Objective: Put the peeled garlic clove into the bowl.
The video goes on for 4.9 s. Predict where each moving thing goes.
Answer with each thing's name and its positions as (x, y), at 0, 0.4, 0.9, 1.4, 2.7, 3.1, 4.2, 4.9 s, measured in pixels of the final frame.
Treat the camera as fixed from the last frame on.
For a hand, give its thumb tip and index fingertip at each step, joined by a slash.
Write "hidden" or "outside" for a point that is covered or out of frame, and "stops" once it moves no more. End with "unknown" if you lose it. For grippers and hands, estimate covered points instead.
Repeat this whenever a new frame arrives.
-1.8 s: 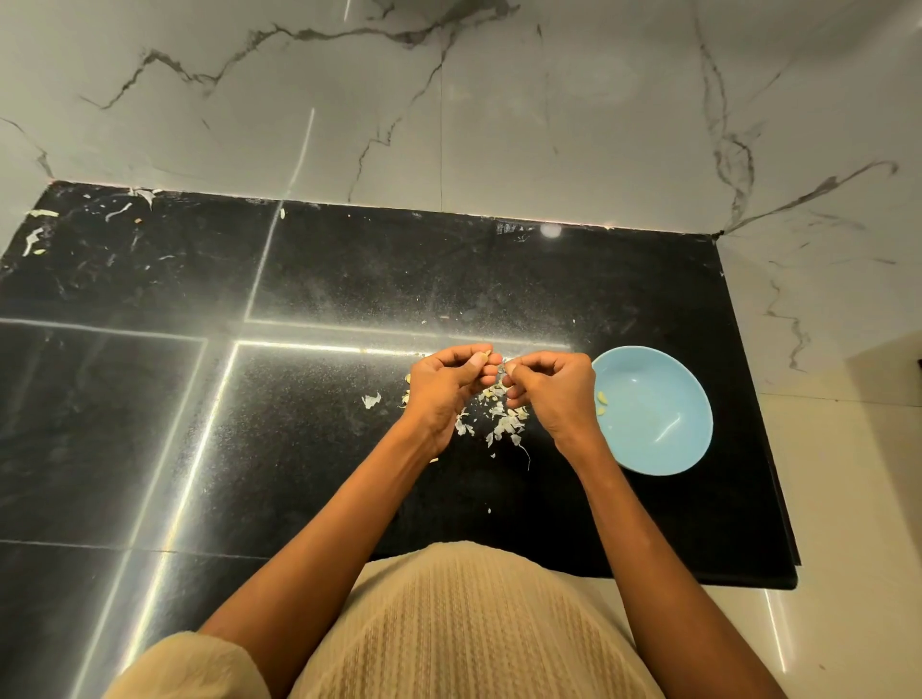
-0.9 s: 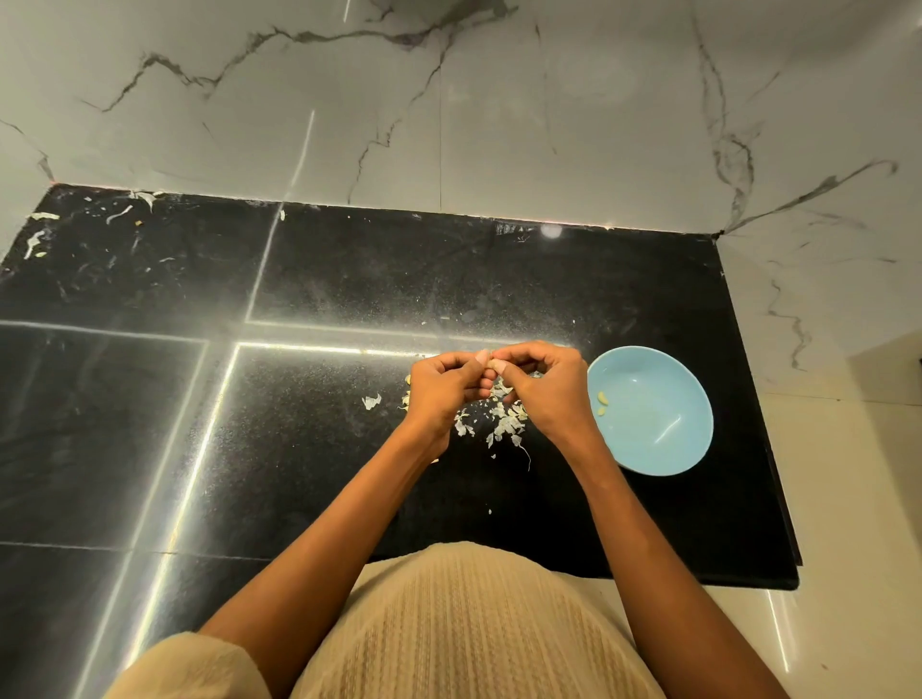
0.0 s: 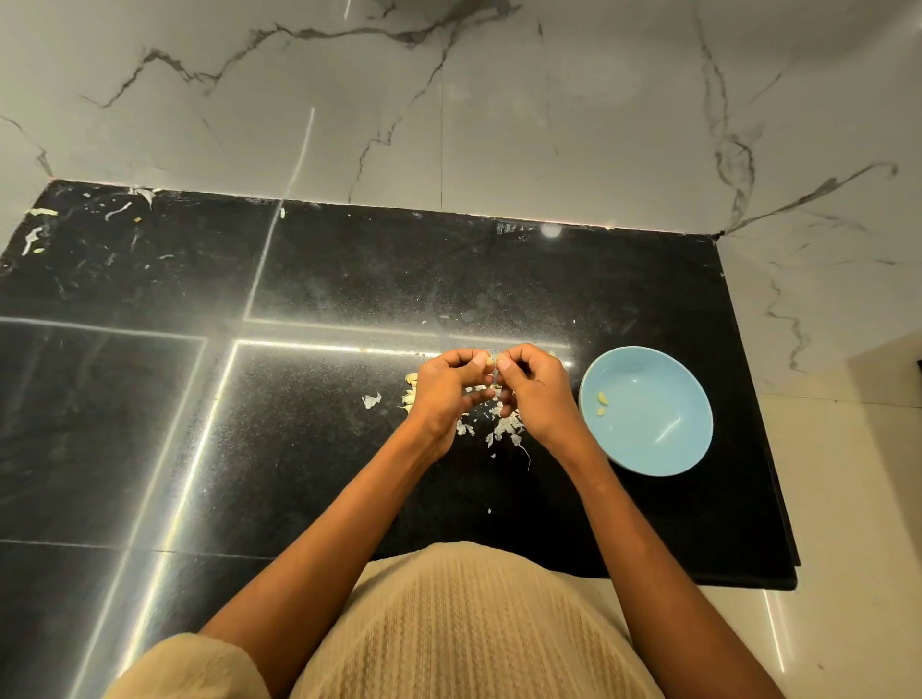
right hand: (501, 356)/(494, 370) (512, 367)/(504, 357) (498, 358)/(495, 346) (504, 359)/(500, 355) (500, 368)/(495, 369) (502, 362)/(499, 368) stops

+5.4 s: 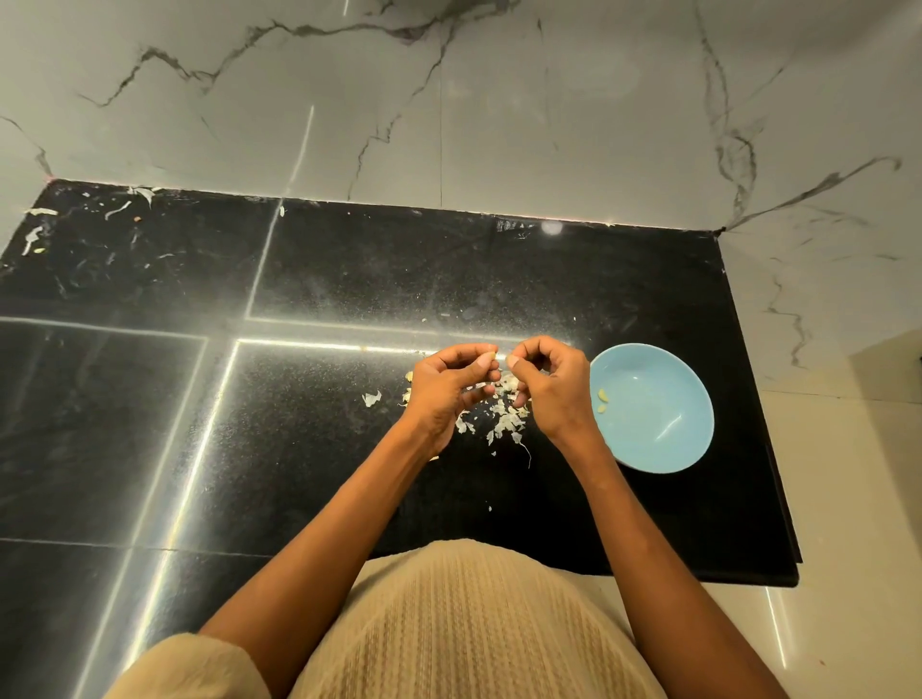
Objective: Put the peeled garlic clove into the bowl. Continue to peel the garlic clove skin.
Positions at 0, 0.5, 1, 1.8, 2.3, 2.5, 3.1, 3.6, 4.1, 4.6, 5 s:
small pale garlic clove: (497, 356) (490, 368) (489, 364) (494, 370) (493, 373) (494, 373) (505, 374) (500, 373) (599, 381) (602, 400) (605, 414)
left hand: (492, 360)/(494, 354) (486, 376)/(484, 368) (489, 374)/(485, 362) (495, 377)/(485, 358) (492, 377)/(478, 358) (493, 379)/(478, 359) (489, 372)/(475, 352) (495, 387)/(482, 374) (546, 403)/(558, 376) (537, 419)/(550, 388) (446, 410)/(463, 388)
right hand: (515, 359)/(513, 367) (513, 372)/(499, 364) (498, 366)/(493, 364) (502, 367)/(497, 370) (498, 370)/(493, 369) (500, 369)/(494, 368) (508, 368)/(506, 375) (509, 374)/(504, 363) (597, 384)/(600, 379) (587, 377)/(581, 368) (484, 402)/(469, 386)

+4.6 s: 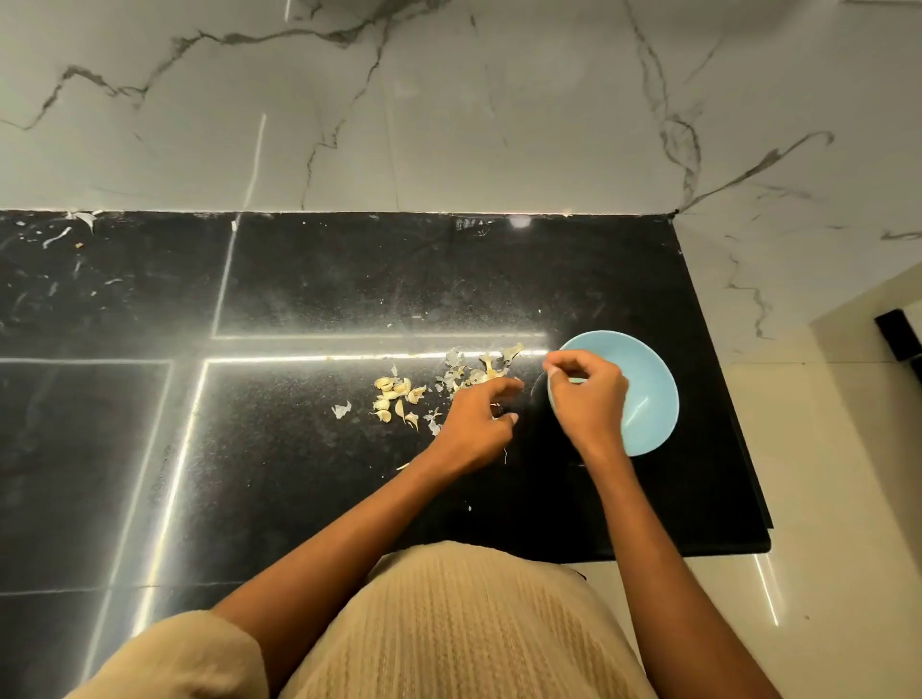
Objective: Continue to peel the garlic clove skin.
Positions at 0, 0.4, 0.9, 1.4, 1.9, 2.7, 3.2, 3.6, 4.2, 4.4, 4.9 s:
garlic clove with papery skin: hidden hidden (417, 395) (422, 387) (435, 379) (442, 371) (448, 372) (453, 363) (452, 361) (455, 357) (446, 345)
left hand: (508, 415)/(518, 382) (417, 414)/(432, 390) (386, 426)/(394, 393) (397, 400)/(401, 381) (431, 378)/(437, 377) (449, 367)/(457, 387) (451, 381)/(459, 380) (457, 374)/(463, 362) (454, 376)/(465, 366) (458, 368)/(466, 361) (443, 344)/(453, 351)
right hand: (553, 369)/(546, 360) (455, 403)/(438, 388) (423, 400)/(420, 394) (422, 396)/(421, 380) (435, 381)/(437, 374) (445, 378)/(450, 374) (449, 370)/(456, 380) (457, 363)/(463, 372) (464, 363)/(463, 368) (466, 359)/(466, 366) (456, 365)/(460, 365)

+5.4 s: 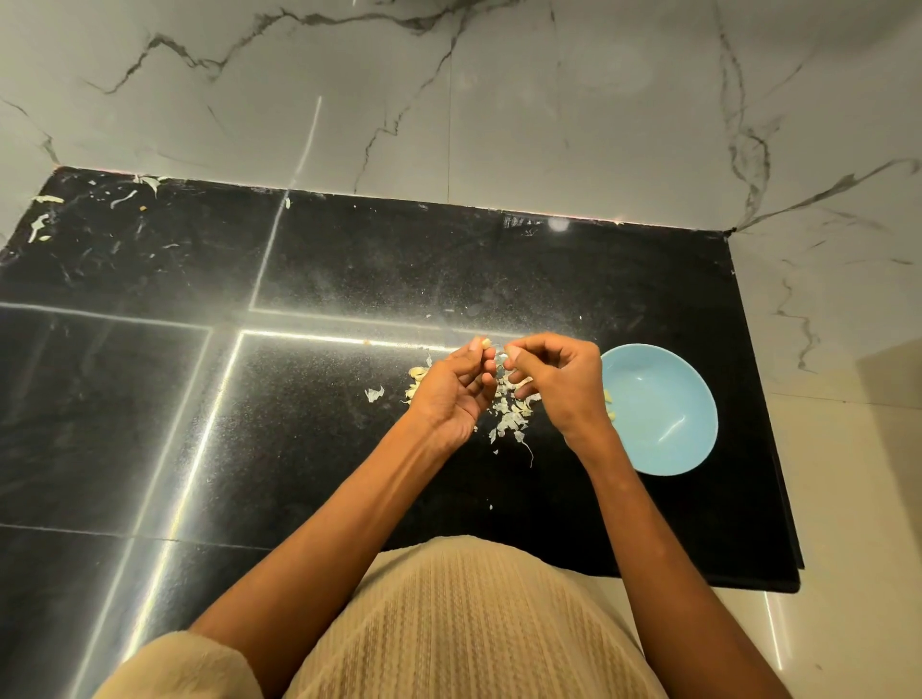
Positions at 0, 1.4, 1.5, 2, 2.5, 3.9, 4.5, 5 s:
garlic clove with papery skin: (486, 343) (504, 353) (505, 354) (505, 358) (500, 352) (501, 366) (500, 353) (496, 356)
left hand: (485, 346)/(492, 348) (500, 354)/(503, 356) (501, 356)/(504, 357) (503, 355)/(503, 357) (500, 355)/(493, 357) (500, 367)/(497, 366) (494, 361)/(495, 351) (493, 360)/(480, 339)
right hand: (511, 352)/(508, 349) (513, 352)/(507, 353) (514, 353)/(508, 353) (510, 355)/(510, 359) (507, 352)/(500, 350) (506, 364)/(504, 373) (504, 352)/(500, 351) (505, 351)/(496, 355)

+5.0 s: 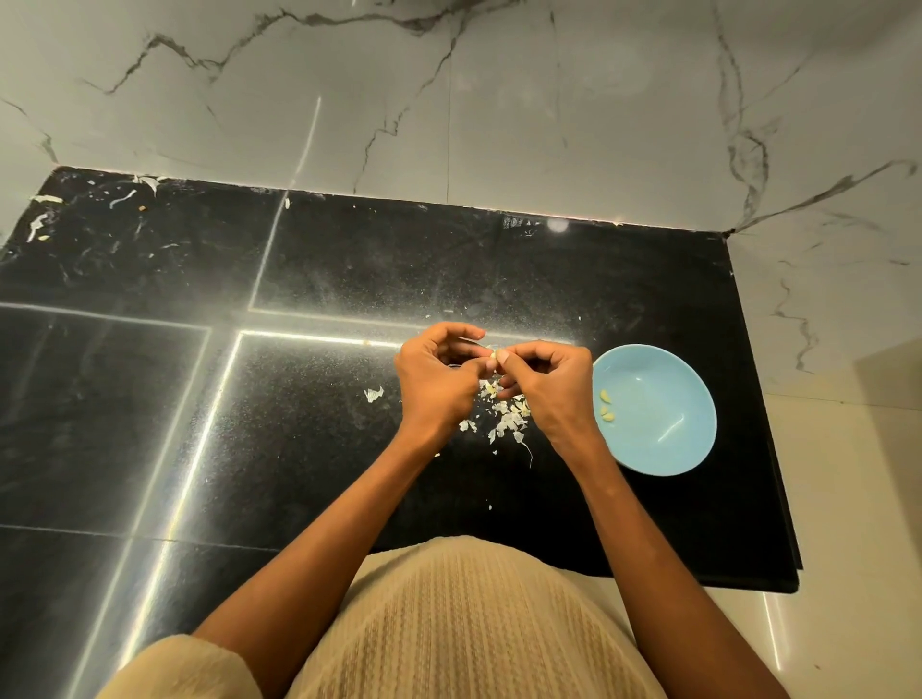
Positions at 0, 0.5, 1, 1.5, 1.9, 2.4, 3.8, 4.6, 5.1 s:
left hand: (492, 360)/(480, 339) (488, 363)/(487, 351) (491, 360)/(484, 349) (492, 362)/(487, 350) (496, 359)/(489, 347) (498, 357)/(491, 352) stops

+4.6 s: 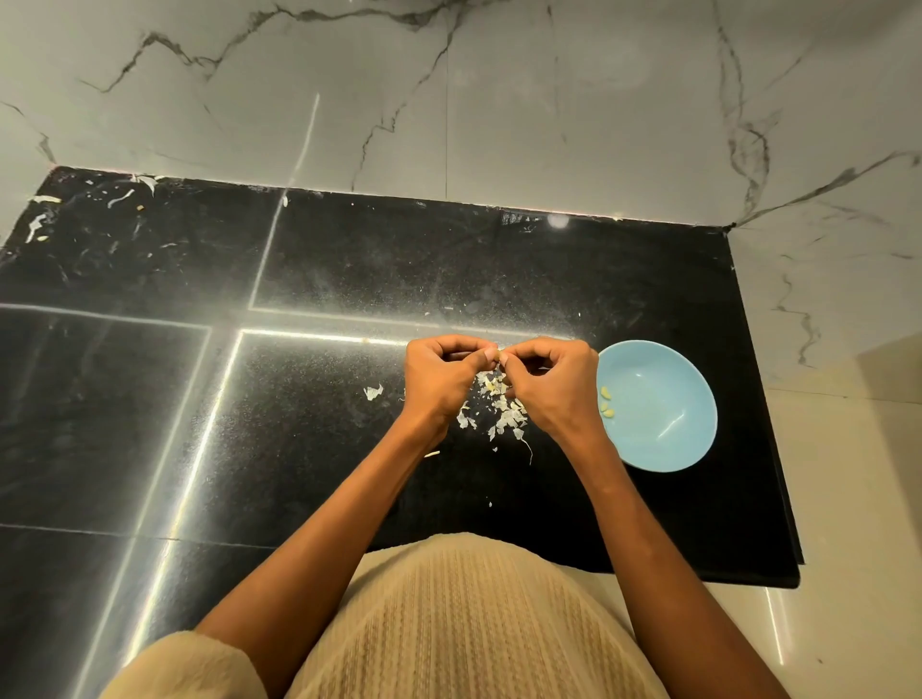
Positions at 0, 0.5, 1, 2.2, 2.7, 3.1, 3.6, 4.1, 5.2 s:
right hand: (501, 351)/(498, 353) (509, 352)/(500, 355) (506, 353)/(505, 361) (503, 349)/(500, 345) (507, 359)/(500, 360) (505, 354)/(501, 357) (501, 354)/(499, 352) (506, 352)/(497, 355) (507, 367)/(500, 372)

